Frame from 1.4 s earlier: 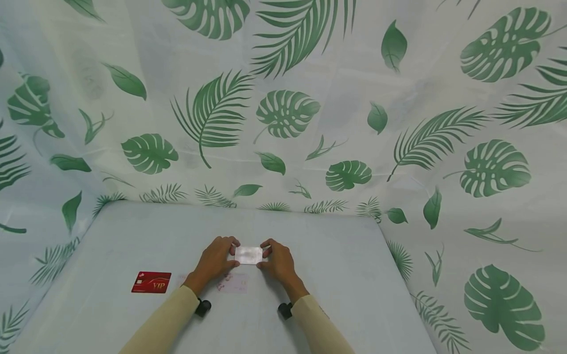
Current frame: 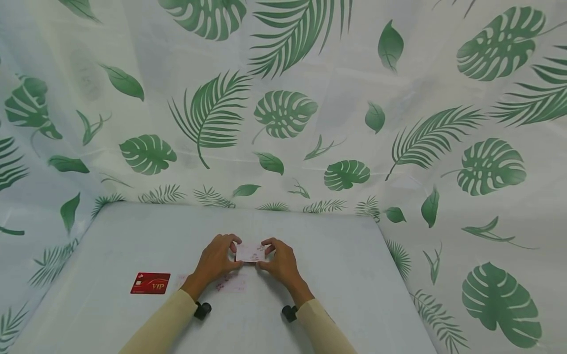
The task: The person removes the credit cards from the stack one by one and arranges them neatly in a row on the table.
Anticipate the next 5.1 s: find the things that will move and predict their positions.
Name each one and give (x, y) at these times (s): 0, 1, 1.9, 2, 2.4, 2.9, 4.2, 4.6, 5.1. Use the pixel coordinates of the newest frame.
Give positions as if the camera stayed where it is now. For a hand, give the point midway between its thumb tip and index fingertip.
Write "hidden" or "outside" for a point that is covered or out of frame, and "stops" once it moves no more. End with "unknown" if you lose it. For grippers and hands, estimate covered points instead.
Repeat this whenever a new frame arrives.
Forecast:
pale pink floral card: (251, 253) (254, 256) (257, 261) (257, 262) (258, 265) (260, 269) (266, 279) stops
left hand: (252, 252) (255, 255) (258, 260) (258, 261) (259, 265) (262, 269) (267, 278) stops
right hand: (269, 253) (273, 256) (275, 262) (276, 263) (278, 266) (281, 269) (286, 278) stops

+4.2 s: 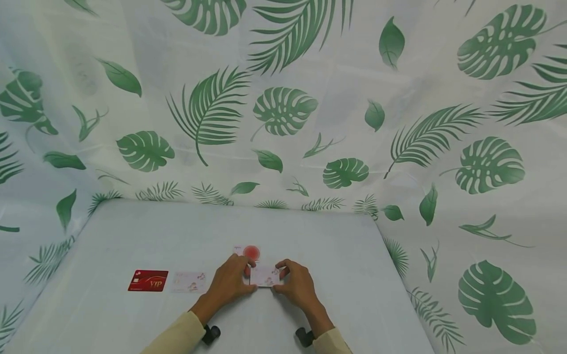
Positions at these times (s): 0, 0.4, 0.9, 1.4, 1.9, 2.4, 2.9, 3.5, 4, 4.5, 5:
left hand: (266, 276) (267, 277) (268, 278) (267, 278) (267, 278) (267, 279) (267, 278) (268, 274) (264, 271) (260, 269) (255, 267)
right hand: (284, 276) (286, 278) (286, 278) (286, 278) (286, 279) (286, 279) (286, 278) (285, 272) (284, 268) (281, 266) (278, 264)

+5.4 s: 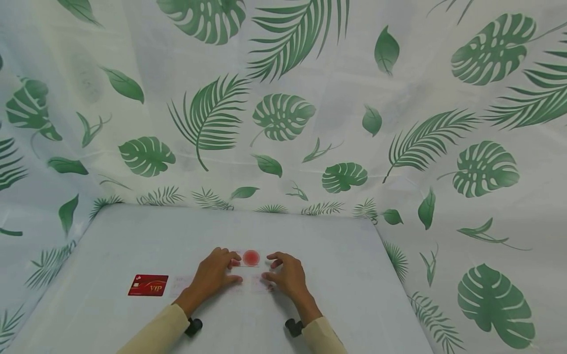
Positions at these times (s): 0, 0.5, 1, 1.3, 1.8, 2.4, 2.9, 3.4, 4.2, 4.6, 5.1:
left hand: (251, 269) (248, 266) (245, 262) (244, 260) (243, 257) (244, 256) (246, 256) (246, 256) (248, 255) stops
right hand: (275, 266) (273, 263) (271, 261) (270, 259) (269, 258) stops

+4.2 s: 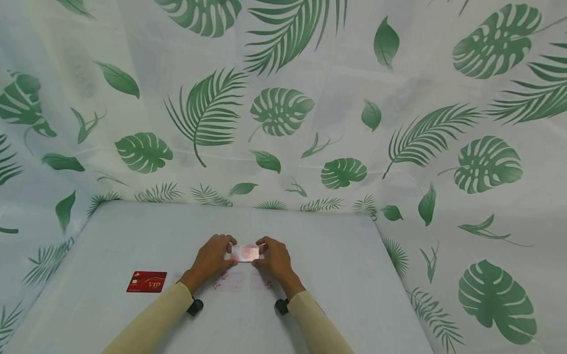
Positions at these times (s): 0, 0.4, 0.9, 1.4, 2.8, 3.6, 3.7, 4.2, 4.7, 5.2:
white card with red circle: (245, 253) (245, 252) (248, 251) (251, 252) (256, 252) (260, 255) (261, 255) (265, 256) (267, 256) (270, 257)
left hand: (247, 252) (247, 252) (249, 250) (251, 250) (257, 250) (262, 253) (263, 253) (266, 254) (269, 255) (272, 256)
right hand: (265, 252) (264, 251) (267, 252) (270, 252) (276, 253) (281, 255) (281, 256) (285, 256) (287, 256) (290, 258)

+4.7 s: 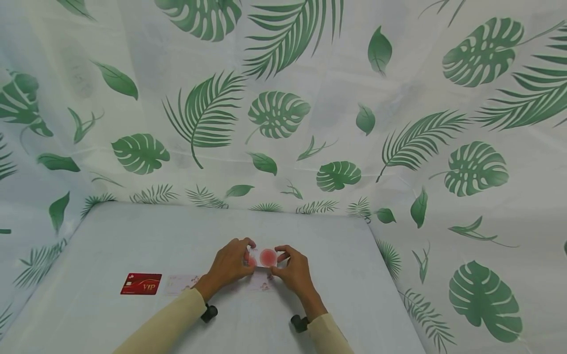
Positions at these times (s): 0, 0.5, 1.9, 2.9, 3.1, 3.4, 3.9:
white card with red circle: (263, 258) (266, 258) (274, 264) (280, 267) (281, 267) (283, 269) (287, 272)
left hand: (264, 256) (267, 257) (276, 261) (280, 264) (282, 265) (283, 265) (286, 268)
right hand: (283, 258) (286, 259) (293, 264) (299, 267) (300, 268) (302, 269) (307, 273)

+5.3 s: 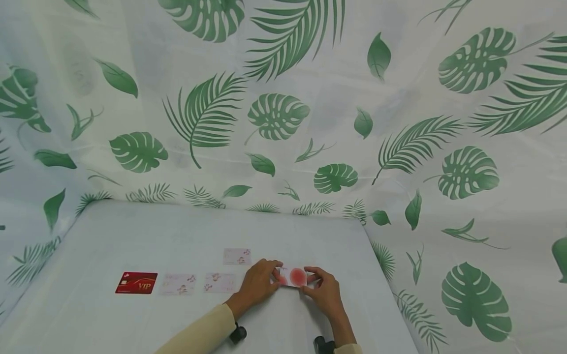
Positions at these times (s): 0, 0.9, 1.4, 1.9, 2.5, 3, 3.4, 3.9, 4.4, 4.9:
white card with red circle: (293, 277) (299, 280) (300, 281) (302, 281) (306, 281) (307, 282) (302, 282) (299, 284) stops
left hand: (291, 273) (295, 276) (297, 276) (300, 277) (303, 277) (304, 278) (299, 279) (296, 280) (293, 277) (286, 272)
right hand: (312, 277) (317, 280) (319, 281) (322, 282) (325, 282) (327, 283) (322, 283) (319, 285) (315, 279) (305, 273)

